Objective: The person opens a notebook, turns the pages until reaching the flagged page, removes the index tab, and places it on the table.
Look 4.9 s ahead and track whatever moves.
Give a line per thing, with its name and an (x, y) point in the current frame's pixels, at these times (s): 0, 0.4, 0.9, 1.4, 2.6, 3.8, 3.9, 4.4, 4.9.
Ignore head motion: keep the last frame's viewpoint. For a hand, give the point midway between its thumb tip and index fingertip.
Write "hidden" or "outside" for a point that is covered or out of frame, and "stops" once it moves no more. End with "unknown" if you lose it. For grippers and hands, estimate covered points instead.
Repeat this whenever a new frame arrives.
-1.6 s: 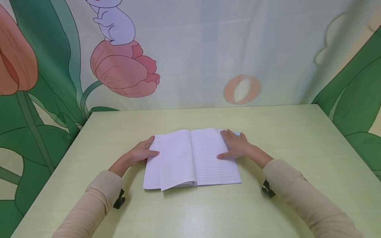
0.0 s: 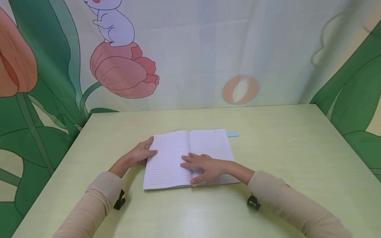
right hand: (188, 168) (213, 143) (215, 141) (191, 155) (193, 150) (193, 149) (188, 153) (185, 175) (183, 145)

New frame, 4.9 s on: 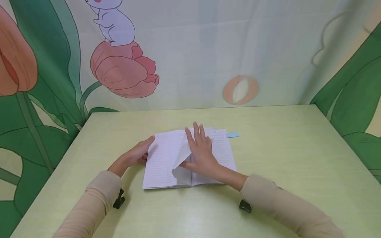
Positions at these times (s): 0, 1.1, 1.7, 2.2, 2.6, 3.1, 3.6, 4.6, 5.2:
right hand: (183, 145) (191, 150) (216, 137) (212, 136) (192, 139) (185, 165) (213, 139) (197, 141) (190, 159)

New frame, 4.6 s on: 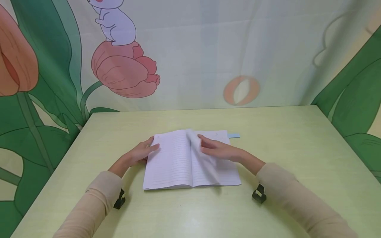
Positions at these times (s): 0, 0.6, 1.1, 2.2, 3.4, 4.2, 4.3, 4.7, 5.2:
right hand: (199, 141) (191, 159) (217, 143) (187, 157) unknown

